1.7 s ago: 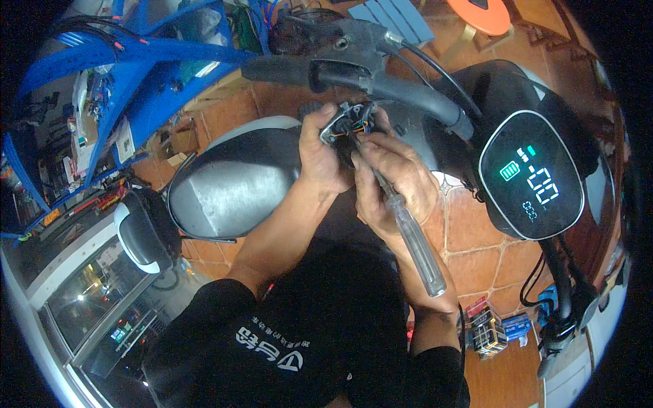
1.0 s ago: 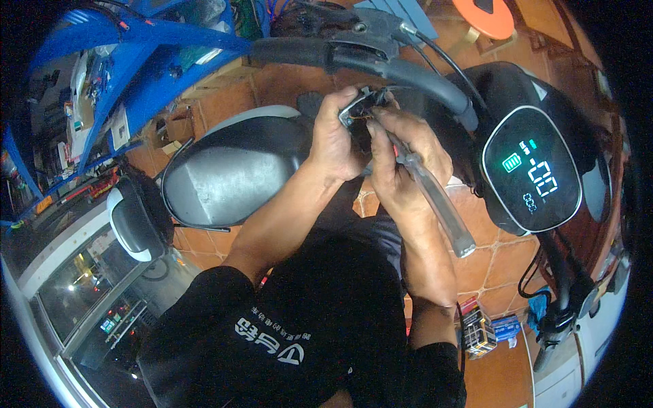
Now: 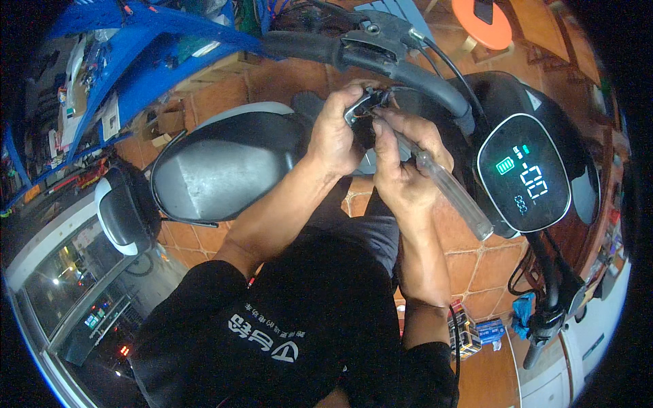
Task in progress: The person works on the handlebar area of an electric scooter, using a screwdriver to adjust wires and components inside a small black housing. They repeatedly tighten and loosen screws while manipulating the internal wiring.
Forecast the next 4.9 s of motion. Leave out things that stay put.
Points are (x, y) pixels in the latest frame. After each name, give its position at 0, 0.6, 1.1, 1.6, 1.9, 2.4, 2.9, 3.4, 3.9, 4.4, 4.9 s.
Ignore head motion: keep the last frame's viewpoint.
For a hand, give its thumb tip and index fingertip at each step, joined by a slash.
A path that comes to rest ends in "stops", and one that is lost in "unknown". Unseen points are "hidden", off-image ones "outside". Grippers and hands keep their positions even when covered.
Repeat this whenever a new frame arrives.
clear-handled screwdriver: (435, 171) (440, 173) (434, 173) (429, 180) (432, 176) (431, 160) (474, 167) (457, 166) (451, 174) (465, 124) (470, 110)
left hand: (345, 85)/(381, 86) (341, 90)/(385, 94) (340, 85)/(383, 92) (337, 82)/(385, 92) (340, 82)/(387, 91) (347, 80)/(382, 83) (349, 78)/(392, 87) (343, 82)/(389, 93) (341, 85)/(387, 95) stops
right hand: (377, 125)/(388, 118) (383, 127)/(392, 121) (376, 127)/(389, 118) (377, 128)/(389, 118) (378, 123)/(392, 115) (372, 115)/(387, 109) (411, 121)/(419, 114) (407, 129)/(415, 121) (396, 133)/(401, 120) (394, 108)/(398, 102) (396, 98)/(397, 93)

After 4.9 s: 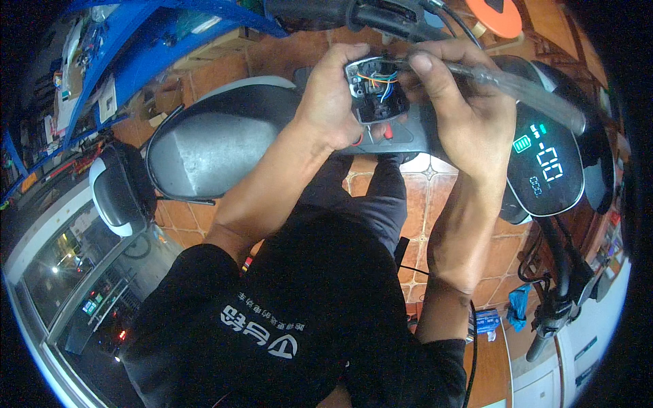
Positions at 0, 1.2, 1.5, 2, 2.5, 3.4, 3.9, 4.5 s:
small black switch housing with wires: (375, 88) (372, 79) (370, 73) (376, 73) (378, 73) (373, 72) stops
clear-handled screwdriver: (492, 78) (485, 91) (484, 92) (484, 86) (481, 91) (485, 120) (463, 126) (489, 170)
left hand: (354, 42)/(401, 65) (361, 31)/(402, 51) (342, 33)/(381, 39) (366, 55)/(372, 45) (368, 54)/(371, 39) (366, 56)/(373, 38) (327, 41)/(371, 33) (335, 50)/(364, 31)
right hand: (414, 58)/(415, 55) (407, 62)/(412, 57) (410, 57)/(414, 45) (405, 55)/(412, 46) (407, 59)/(413, 44) (420, 76)/(433, 70) (399, 79)/(410, 72) (464, 121)/(450, 101)

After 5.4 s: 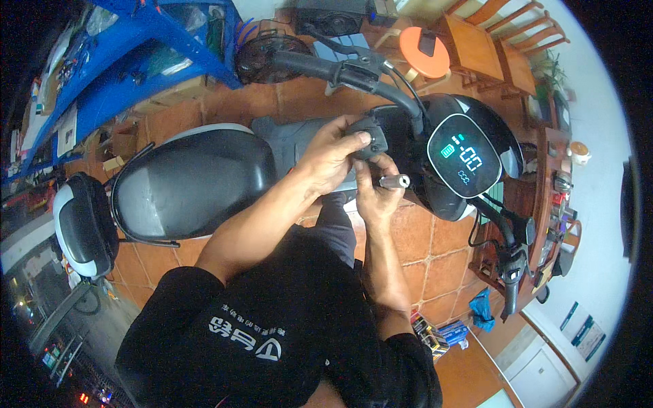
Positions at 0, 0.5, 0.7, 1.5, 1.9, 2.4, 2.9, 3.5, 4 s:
small black switch housing with wires: (369, 137) (356, 128) (356, 138) (357, 138) (356, 139) (354, 137) (353, 135) stops
clear-handled screwdriver: (388, 182) (408, 164) (404, 146) (400, 142) (400, 145) (396, 143) (392, 141) (416, 170) (432, 201)
left hand: (364, 134)/(370, 122) (354, 129)/(353, 104) (355, 154)/(364, 113) (349, 156)/(366, 118) (348, 157)/(367, 118) (346, 155)/(365, 118) (345, 151)/(365, 114) (343, 115)/(357, 111) (327, 108)/(360, 117)
right hand: (356, 164)/(366, 160) (378, 149)/(382, 140) (362, 144)/(367, 138) (358, 149)/(365, 141) (358, 144)/(364, 137) (354, 146)/(362, 137) (356, 145)/(363, 133) (390, 152)/(389, 143) (424, 183)/(415, 167)

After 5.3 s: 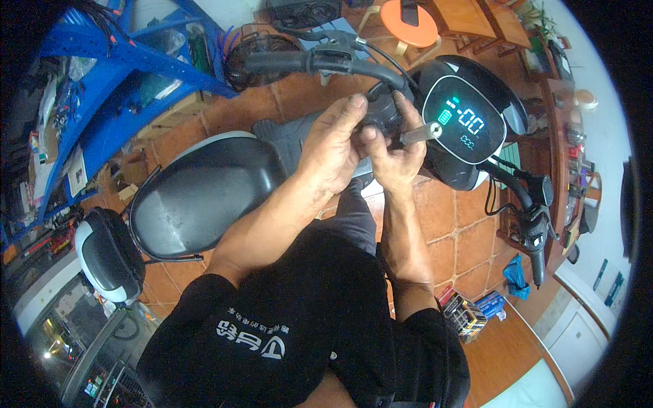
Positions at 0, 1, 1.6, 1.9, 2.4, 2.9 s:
small black switch housing with wires: (377, 117) (336, 117) (337, 119) stops
clear-handled screwdriver: (410, 138) (436, 177) (404, 163) (402, 158) (384, 172) (364, 180)
left hand: (354, 100)/(375, 99) (309, 101)/(334, 96) (311, 107)/(334, 96) (309, 112)/(333, 96) stops
right hand: (359, 131)/(393, 96) (434, 174)/(413, 149) (374, 155)/(380, 145) (372, 150)/(379, 143) (358, 157)/(360, 152) (345, 159)/(346, 152)

